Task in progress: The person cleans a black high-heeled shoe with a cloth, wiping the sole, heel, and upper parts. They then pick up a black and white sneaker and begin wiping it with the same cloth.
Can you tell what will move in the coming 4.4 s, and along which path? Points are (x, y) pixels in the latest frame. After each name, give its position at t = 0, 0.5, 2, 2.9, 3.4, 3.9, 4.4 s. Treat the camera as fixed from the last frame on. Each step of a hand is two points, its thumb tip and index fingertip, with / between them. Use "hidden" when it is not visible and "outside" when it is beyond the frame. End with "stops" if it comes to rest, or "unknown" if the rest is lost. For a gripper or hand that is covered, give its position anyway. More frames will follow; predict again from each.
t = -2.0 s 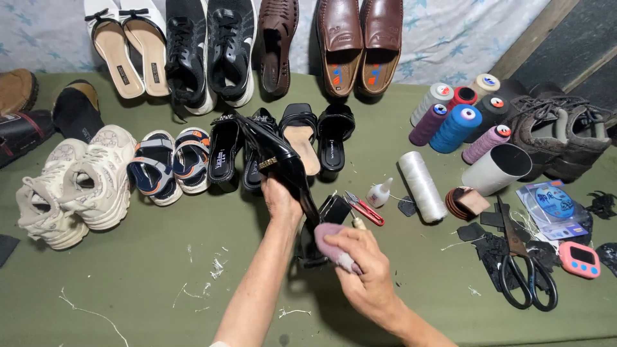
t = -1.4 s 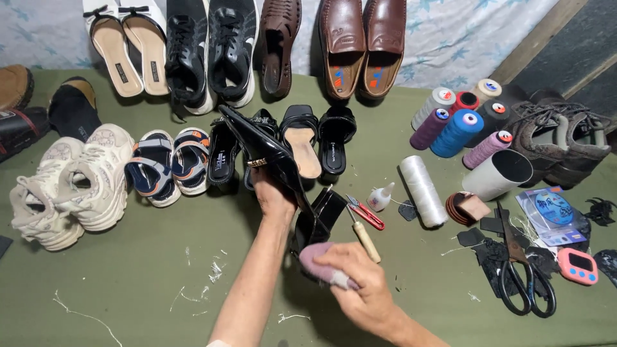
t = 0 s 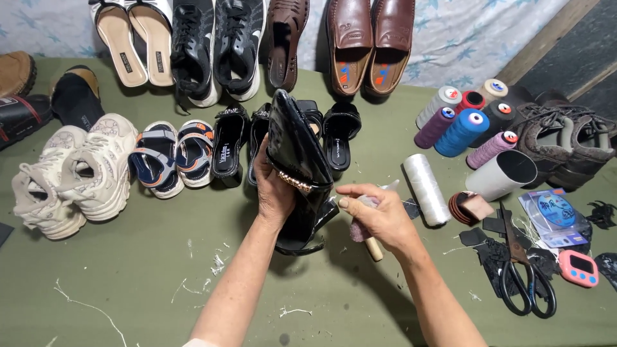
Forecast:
black patent high-heeled shoe: (303, 173) (284, 160) (298, 153) (305, 164) (300, 165) (309, 161) (335, 172)
pink cloth: (362, 220) (350, 239) (324, 232) (373, 230) (350, 247) (349, 252) (355, 191)
left hand: (290, 154)/(290, 141) (260, 134)/(264, 127) (297, 147)/(297, 141) (284, 147)/(308, 143) (278, 155)/(319, 145) (292, 174)/(308, 175) (328, 175)/(330, 183)
right hand: (337, 209)/(340, 198) (338, 224)/(338, 234) (334, 239)/(318, 218) (356, 225)/(353, 212) (348, 240)/(337, 235) (343, 247)/(335, 236) (352, 188)/(344, 177)

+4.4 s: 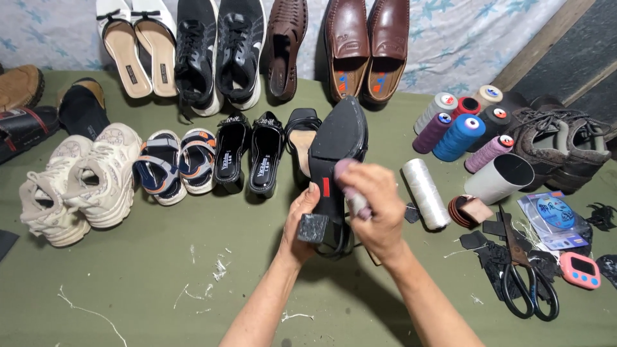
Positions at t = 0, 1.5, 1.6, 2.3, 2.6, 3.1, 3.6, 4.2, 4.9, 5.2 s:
black patent high-heeled shoe: (334, 173) (348, 198) (348, 199) (315, 193) (329, 195) (319, 196) (313, 173) (303, 161) (301, 150) (330, 142)
pink cloth: (352, 191) (408, 128) (405, 131) (375, 180) (377, 137) (344, 179) (339, 226) (359, 212) (373, 202) (372, 217)
left hand: (326, 176)/(328, 184) (322, 213)/(330, 224) (319, 213)/(327, 222) (298, 198)/(315, 212) (308, 205)/(327, 223) (303, 194)/(321, 205) (292, 172)/(320, 182) (285, 158)/(295, 169) (322, 179)/(314, 165) (265, 187)/(269, 157)
right hand: (349, 188)/(341, 177) (402, 130)/(401, 113) (396, 135)/(396, 115) (362, 183)/(355, 164) (367, 150)/(371, 120) (337, 179)/(327, 169) (347, 228)/(329, 212) (358, 215)/(354, 201) (341, 202)/(350, 187) (367, 189)/(371, 193)

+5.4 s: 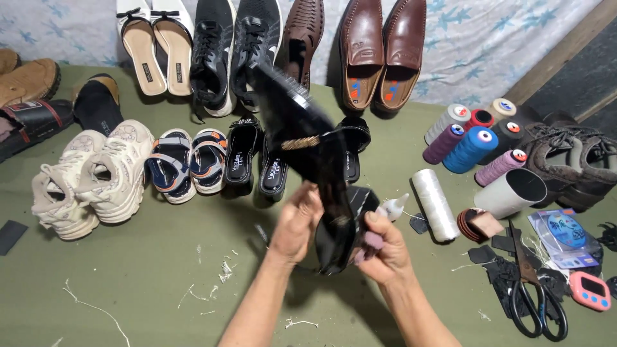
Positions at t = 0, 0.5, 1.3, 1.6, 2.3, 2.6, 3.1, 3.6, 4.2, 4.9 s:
black patent high-heeled shoe: (318, 164) (294, 175) (285, 154) (287, 159) (322, 165) (318, 165) (329, 169) (333, 169) (342, 174) (332, 171)
pink cloth: (369, 244) (362, 209) (350, 252) (347, 251) (324, 246) (344, 223) (351, 218) (341, 229) (361, 226) (376, 225)
left hand: (312, 190)/(321, 172) (309, 179)/(322, 171) (289, 168)/(278, 205) (292, 170)/(296, 185) (319, 183)/(320, 189) (317, 182)/(317, 190) (323, 183)/(320, 190) (331, 185)/(325, 195) (338, 177)/(335, 191) (327, 186)/(328, 192)
right hand: (367, 212)/(363, 212) (360, 213)/(368, 190) (355, 256)/(333, 224) (350, 257)/(338, 235) (330, 248)/(328, 245) (346, 237)/(342, 217) (353, 228)/(352, 218) (349, 239)/(349, 226) (362, 231)/(363, 222) (356, 233)/(365, 218)

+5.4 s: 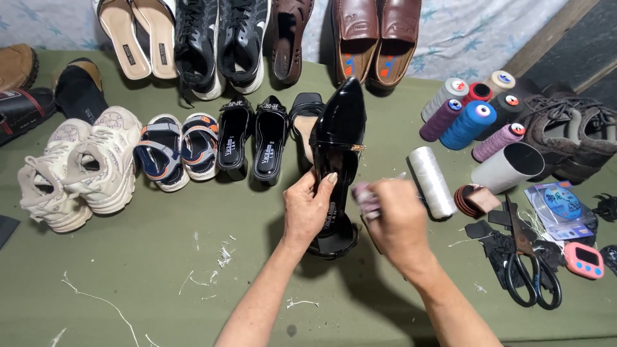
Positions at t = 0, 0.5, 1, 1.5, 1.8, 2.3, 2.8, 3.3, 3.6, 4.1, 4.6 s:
black patent high-heeled shoe: (337, 162) (344, 166) (351, 157) (347, 170) (354, 198) (347, 198) (347, 197) (351, 195) (348, 194) (349, 196) (355, 203)
pink cloth: (366, 200) (356, 187) (344, 182) (369, 193) (376, 138) (375, 149) (379, 152) (385, 149) (395, 142) (375, 148) (378, 142)
left hand: (334, 174)/(333, 182) (341, 187)/(344, 182) (351, 197)/(349, 166) (341, 192)/(332, 159) (353, 203)/(346, 175) (343, 203)/(341, 181) (345, 204)/(345, 185) (338, 210)/(329, 182) (339, 209)/(326, 185) (336, 214)/(329, 186) (348, 214)/(339, 186)
right hand: (368, 210)/(362, 198) (360, 191)/(352, 179) (343, 187)/(344, 158) (382, 199)/(362, 181) (392, 162)/(371, 144) (396, 168)/(373, 148) (399, 170)/(375, 154) (401, 176)/(382, 149) (407, 167)/(382, 144) (380, 163)/(361, 152) (402, 166)/(373, 147)

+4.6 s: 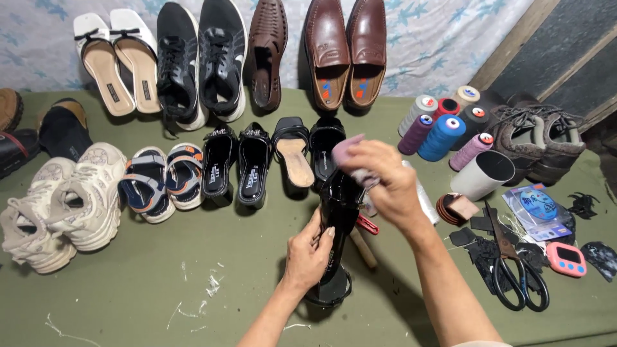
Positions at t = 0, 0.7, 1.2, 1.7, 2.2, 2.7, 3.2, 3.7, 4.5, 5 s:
black patent high-heeled shoe: (337, 220) (324, 213) (311, 206) (308, 199) (314, 185) (334, 208) (306, 193) (314, 187) (292, 166) (291, 175)
pink cloth: (352, 160) (367, 168) (340, 207) (330, 230) (312, 218) (358, 200) (337, 244) (316, 243) (349, 223) (393, 249)
left hand: (331, 232)/(322, 204) (319, 220)/(323, 211) (308, 216)/(311, 208) (305, 212)/(308, 204) (315, 220)/(301, 191) (327, 237)/(317, 192) (308, 226)/(290, 181) (303, 219)/(298, 184) (298, 178)/(266, 163) (297, 182)/(300, 165)
right hand: (377, 182)/(347, 166) (360, 175)/(360, 158) (356, 226)/(331, 203) (346, 238)/(320, 225) (316, 213)/(306, 196) (340, 202)/(348, 182) (342, 249)/(320, 233) (330, 245)/(301, 233) (349, 234)/(340, 215) (385, 252)/(384, 236)

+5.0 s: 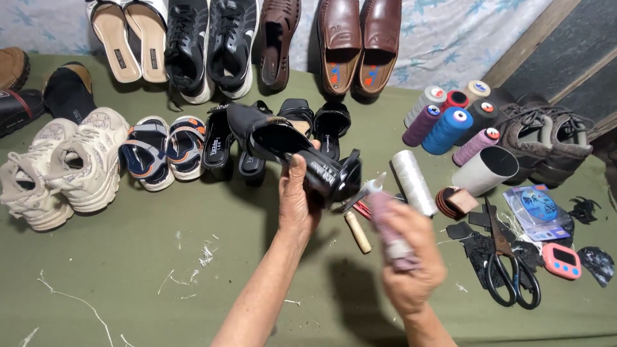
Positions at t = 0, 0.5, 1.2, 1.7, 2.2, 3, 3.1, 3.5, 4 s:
black patent high-heeled shoe: (294, 152) (300, 164) (292, 172) (312, 193) (311, 202) (313, 231) (310, 229) (308, 224) (309, 222)
pink cloth: (390, 231) (348, 223) (374, 233) (367, 201) (347, 215) (350, 238) (344, 241) (336, 239) (349, 226)
left hand: (299, 158)/(304, 144) (295, 152)/(313, 143) (286, 171)/(311, 173) (308, 206)/(323, 204) (310, 215)/(323, 207) (315, 228)/(306, 224) (307, 225)/(287, 211) (302, 229)/(294, 215) (304, 228)/(291, 210)
right hand: (382, 234)/(383, 217) (346, 225)/(343, 216) (364, 236)/(361, 224) (357, 198)/(358, 190) (341, 218)/(337, 205) (342, 243)/(345, 228) (337, 247)/(333, 232) (340, 235)/(332, 232) (339, 231)/(341, 216)

